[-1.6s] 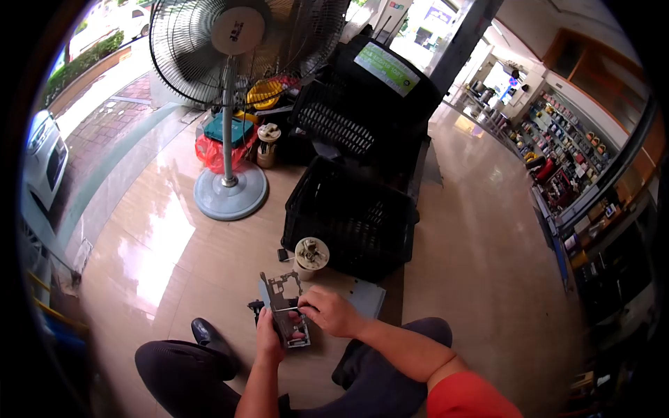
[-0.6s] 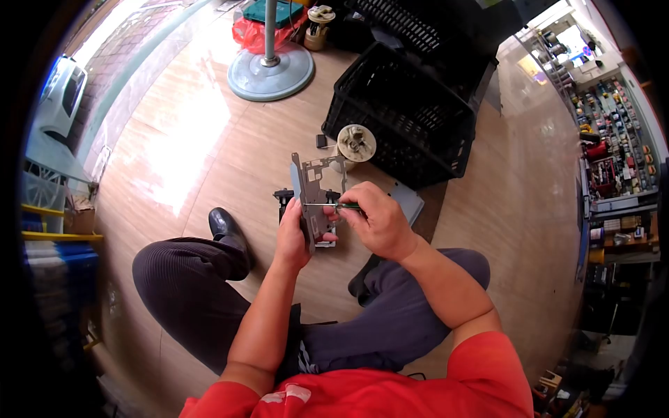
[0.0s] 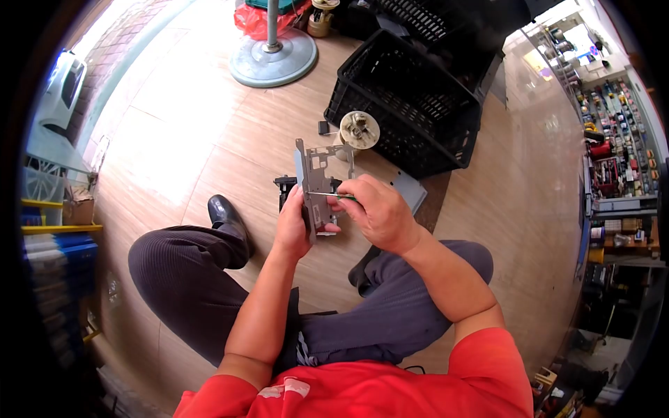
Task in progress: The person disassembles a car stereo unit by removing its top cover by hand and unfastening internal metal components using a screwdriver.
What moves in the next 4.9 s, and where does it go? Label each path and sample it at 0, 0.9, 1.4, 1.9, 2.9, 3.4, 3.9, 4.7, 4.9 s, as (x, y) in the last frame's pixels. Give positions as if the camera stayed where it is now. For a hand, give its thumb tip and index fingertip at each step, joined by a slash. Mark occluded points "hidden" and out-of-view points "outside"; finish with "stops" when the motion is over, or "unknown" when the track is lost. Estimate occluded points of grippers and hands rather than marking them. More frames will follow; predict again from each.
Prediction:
gray metal frame plate with cutouts: (319, 186) (304, 177) (302, 178) (307, 178) (311, 180) (309, 178) (306, 177) (303, 178) (298, 176)
left hand: (303, 186)/(321, 182) (288, 182)/(307, 176) (287, 182)/(306, 175) (291, 183)/(308, 175) (297, 185)/(312, 178) (295, 183)/(309, 176) (291, 182)/(306, 173) (290, 184)/(305, 174) (286, 183)/(298, 172)

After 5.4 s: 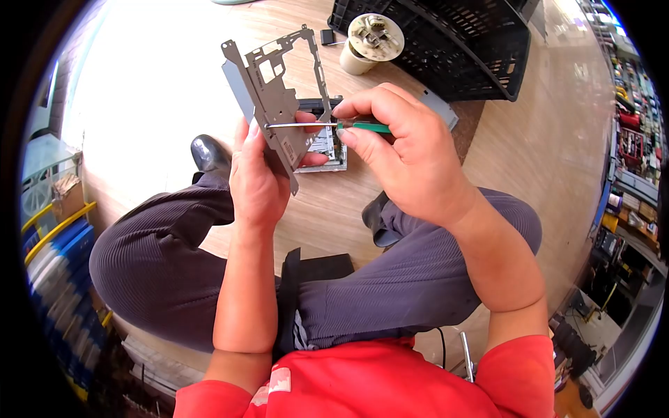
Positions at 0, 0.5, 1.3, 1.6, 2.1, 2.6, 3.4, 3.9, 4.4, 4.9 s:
gray metal frame plate with cutouts: (278, 109) (278, 109) (287, 110) (293, 111) (301, 111) (307, 115) (301, 116) (297, 114) (311, 118) (289, 107)
green-handled screwdriver: (337, 124) (337, 120) (342, 122) (347, 123) (345, 124) (345, 129) (350, 129) (340, 143) (355, 128) (369, 103)
left hand: (252, 119)/(279, 100) (254, 122)/(281, 102) (264, 120)/(290, 103) (270, 120)/(297, 104) (268, 120)/(298, 105) (275, 119)/(316, 110) (267, 121)/(309, 110) (261, 122)/(304, 108) (279, 121)/(316, 109) (281, 125)/(300, 104)
right hand: (350, 135)/(345, 115) (348, 133)/(340, 111) (360, 129)/(351, 113) (364, 134)/(357, 115) (363, 128)/(359, 113) (360, 136)/(358, 113) (358, 135)/(361, 97) (350, 156)/(356, 134) (359, 139)/(370, 119) (380, 96)/(376, 96)

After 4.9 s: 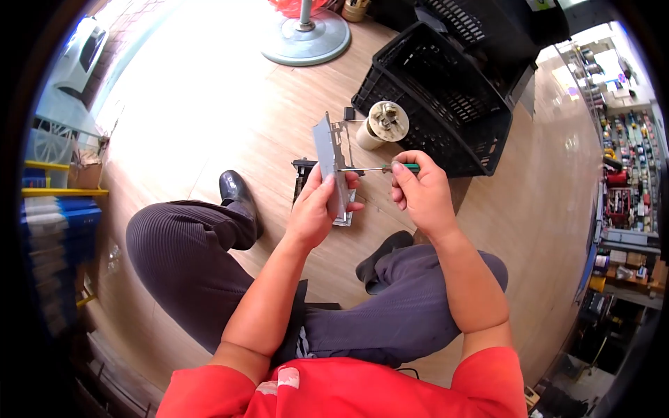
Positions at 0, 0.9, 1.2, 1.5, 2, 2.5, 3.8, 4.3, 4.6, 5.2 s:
gray metal frame plate with cutouts: (334, 163) (333, 161) (335, 163) (337, 163) (345, 168) (341, 170) (349, 180) (352, 179) (354, 178) (357, 177)
green-handled screwdriver: (387, 168) (385, 167) (385, 168) (379, 171) (380, 175) (375, 184) (380, 179) (403, 173) (385, 189) hidden
left hand: (328, 173)/(341, 162) (337, 180)/(340, 160) (341, 185)/(341, 161) (344, 186)/(342, 163) (340, 187)/(347, 166) (323, 171)/(347, 172) (327, 172)/(361, 178) (329, 172)/(358, 177) (333, 176)/(362, 181) (343, 182)/(362, 179)
right hand: (394, 165)/(391, 165) (396, 156)/(391, 160) (392, 161)/(389, 163) (387, 175)/(387, 167) (391, 179)/(391, 170) (378, 195)/(383, 184) (382, 187)/(382, 173) (406, 174)/(407, 159) (372, 187)/(372, 184) (357, 193)/(359, 185)

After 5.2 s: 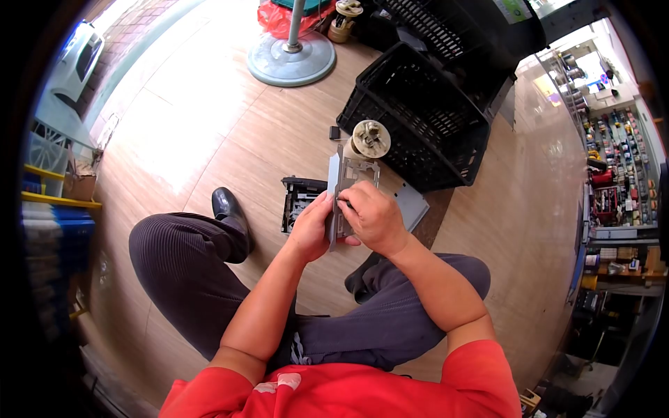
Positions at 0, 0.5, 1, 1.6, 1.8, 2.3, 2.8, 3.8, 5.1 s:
green-handled screwdriver: hidden hidden hidden hidden hidden hidden hidden (381, 188) (365, 191)
left hand: (330, 195)/(348, 192) (328, 196)/(349, 197) (329, 195)/(348, 195) (324, 190)/(348, 200) (328, 196)/(347, 196) (331, 198)/(347, 198) (328, 196)/(347, 198) (313, 185)/(348, 189) (320, 189)/(350, 192)
right hand: (344, 204)/(345, 197) (346, 204)/(347, 198) (345, 204)/(348, 198) (345, 204)/(346, 198) (345, 203)/(347, 198) (345, 203)/(346, 197) (345, 201)/(345, 196) (396, 181)/(386, 177) (372, 190)/(376, 181)

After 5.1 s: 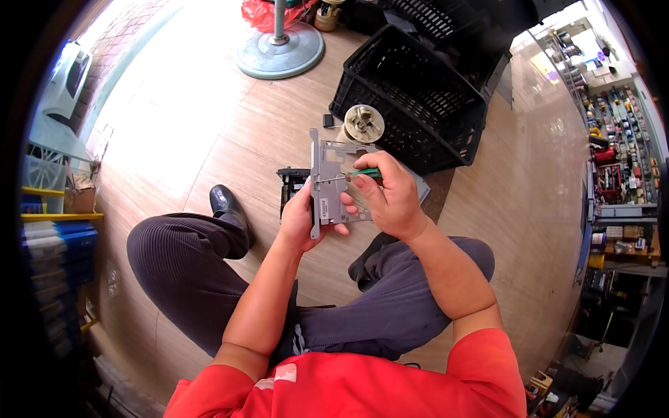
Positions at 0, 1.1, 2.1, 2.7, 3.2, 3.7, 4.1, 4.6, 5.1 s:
left hand: (309, 177)/(340, 178) (311, 177)/(340, 179) (313, 177)/(341, 179) (308, 178)/(343, 180) (313, 181)/(342, 185) (319, 183)/(339, 186) (321, 185)/(342, 188) stops
right hand: (357, 174)/(361, 164) (363, 178)/(365, 161) (356, 187)/(357, 161) (360, 182)/(359, 161) (341, 191)/(341, 180) (334, 193)/(335, 188) stops

